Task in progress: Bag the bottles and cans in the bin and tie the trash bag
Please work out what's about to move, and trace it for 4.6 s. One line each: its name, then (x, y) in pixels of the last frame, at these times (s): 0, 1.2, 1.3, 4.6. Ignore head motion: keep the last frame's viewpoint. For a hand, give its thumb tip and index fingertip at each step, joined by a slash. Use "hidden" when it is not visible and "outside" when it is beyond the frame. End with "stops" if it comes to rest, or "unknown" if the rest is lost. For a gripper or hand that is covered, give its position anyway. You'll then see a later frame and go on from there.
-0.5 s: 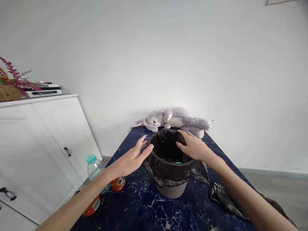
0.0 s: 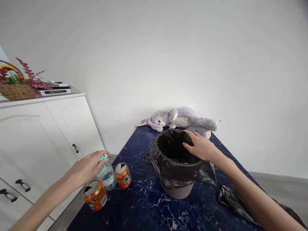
clear plastic bottle with teal cap: (107, 175) (171, 155) stops
left hand: (108, 158)/(109, 154) (140, 149)/(139, 144) (135, 159)/(133, 151) unknown
right hand: (184, 142)/(184, 130) (182, 141)/(183, 130) (182, 141)/(183, 130) (210, 181)/(198, 179)

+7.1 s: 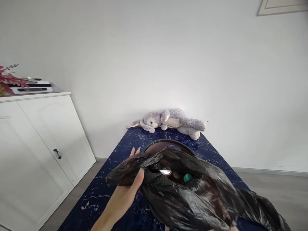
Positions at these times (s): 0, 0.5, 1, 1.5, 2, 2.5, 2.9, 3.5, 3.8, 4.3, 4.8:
filled black trash bag: (183, 189) (175, 168) (174, 180) (170, 187) (170, 172) (173, 174) (164, 179) (161, 170) (159, 168) (174, 172) (174, 168)
left hand: (141, 172)/(140, 155) (128, 141)/(140, 141) (135, 145)/(137, 161) (173, 157)/(174, 160) (154, 142)/(149, 157) (155, 156)/(158, 177) (151, 168)/(153, 186) (159, 178)/(133, 146) (169, 172)/(166, 155) (168, 155)/(170, 166) (166, 157)/(169, 163)
right hand: (210, 191)/(211, 172) (247, 145)/(227, 142) (240, 141)/(222, 143) (164, 165)/(158, 177) (187, 162)/(186, 172) (188, 134)/(192, 148) (161, 166)/(164, 171) (151, 145)/(158, 165) (148, 144)/(161, 163) (169, 145)/(170, 161) (181, 139)/(176, 146)

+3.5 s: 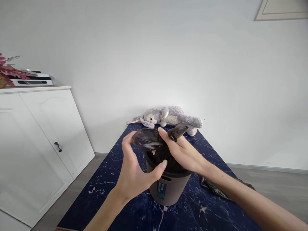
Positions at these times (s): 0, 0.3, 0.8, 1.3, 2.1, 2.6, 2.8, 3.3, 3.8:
filled black trash bag: (165, 151) (163, 150) (175, 152) (175, 151) (171, 154) (169, 154) (167, 154) (170, 156) (171, 158)
left hand: (162, 158)/(141, 132) (170, 154)/(168, 141) (170, 140)/(171, 149) (168, 143)/(170, 148) (167, 130)/(166, 127) (163, 132)/(161, 129) (157, 132)/(156, 128) (167, 129)/(165, 125) (164, 133)/(165, 131)
right hand: (157, 131)/(162, 148) (155, 130)/(165, 146) (172, 130)/(171, 145) (180, 128)/(176, 135) (182, 140)/(173, 143) (180, 150)/(178, 153) (183, 159)/(186, 163) (180, 151)/(187, 156) (181, 148)/(181, 145)

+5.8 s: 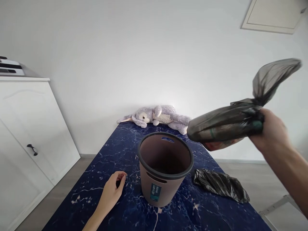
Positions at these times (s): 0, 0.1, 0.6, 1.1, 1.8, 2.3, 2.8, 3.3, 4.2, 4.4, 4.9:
filled black trash bag: (233, 123) (221, 133) (200, 147) (197, 148) (204, 152) (200, 150) (201, 150) (202, 154) (200, 150) stops
empty black trash bag: (221, 185) (221, 185) (221, 185) (221, 185) (221, 185) (221, 185) (221, 185) (221, 185) (216, 183) (214, 189) (213, 200)
left hand: (126, 175)/(127, 176) (127, 175)/(127, 176) (128, 175)/(128, 175) (129, 173)/(128, 174) (129, 174)/(129, 175) (130, 175)/(129, 175) (130, 175)/(129, 176) (130, 175)/(129, 175) (131, 176)/(129, 178) (131, 176)/(130, 178) (134, 186)/(133, 187)
right hand: (254, 109)/(253, 107) (242, 119)/(241, 120) (213, 135)/(210, 136) (212, 141)/(210, 141) (223, 153)/(224, 151) (201, 159)/(209, 147) (207, 163)/(218, 149) (207, 167)/(213, 152) (224, 189)/(223, 180) (222, 197)/(222, 185) (224, 207)/(221, 196)

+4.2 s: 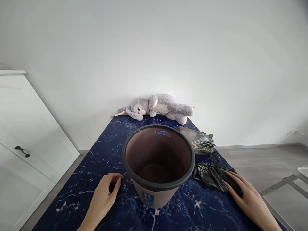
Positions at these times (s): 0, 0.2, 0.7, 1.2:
empty black trash bag: (218, 178) (216, 185) (217, 204) outside
left hand: (121, 178)/(121, 179) (121, 178)/(122, 179) (124, 191)/(125, 190) (130, 202)/(129, 201)
right hand: (226, 183)/(225, 172) (225, 192)/(225, 179) (229, 209)/(226, 197) outside/(229, 221)

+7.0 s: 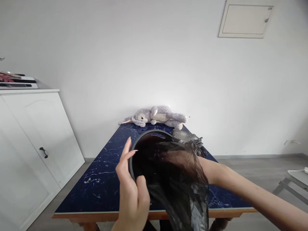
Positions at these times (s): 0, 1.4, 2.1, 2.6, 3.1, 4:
empty black trash bag: (176, 180) (164, 161) (155, 155) (153, 155) (158, 165) (161, 172)
brown plastic waste bin: (152, 166) (157, 178) (157, 178) (157, 178) (157, 178) (157, 175)
left hand: (140, 171)/(136, 151) (144, 139)/(155, 145) (119, 141)/(122, 138) (140, 135)/(137, 132) (141, 135)/(138, 135) (132, 142)/(137, 137)
right hand: (166, 175)/(154, 168) (180, 134)/(178, 133) (187, 140)/(186, 134) (178, 172)/(173, 176) unknown

